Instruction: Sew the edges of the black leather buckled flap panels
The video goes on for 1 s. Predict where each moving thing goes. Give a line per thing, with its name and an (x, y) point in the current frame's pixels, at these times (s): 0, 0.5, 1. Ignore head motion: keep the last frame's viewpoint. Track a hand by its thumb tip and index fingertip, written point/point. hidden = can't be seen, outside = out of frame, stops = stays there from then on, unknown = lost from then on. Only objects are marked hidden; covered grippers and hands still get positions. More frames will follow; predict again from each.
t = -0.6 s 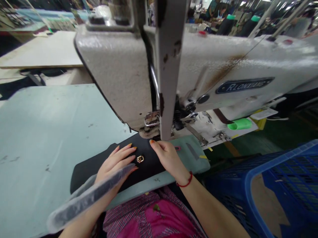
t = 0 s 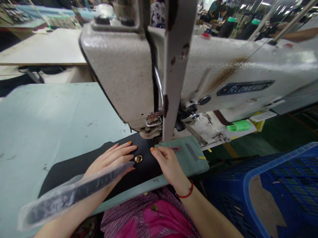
black leather flap panel with gold buckles and wrapped handle: (102, 173) (100, 174) (99, 165)
left hand: (129, 167)/(133, 159) (130, 165)/(135, 159) (130, 153)/(133, 149)
right hand: (151, 148)/(159, 159) (151, 148)/(158, 160) (149, 140)/(154, 152)

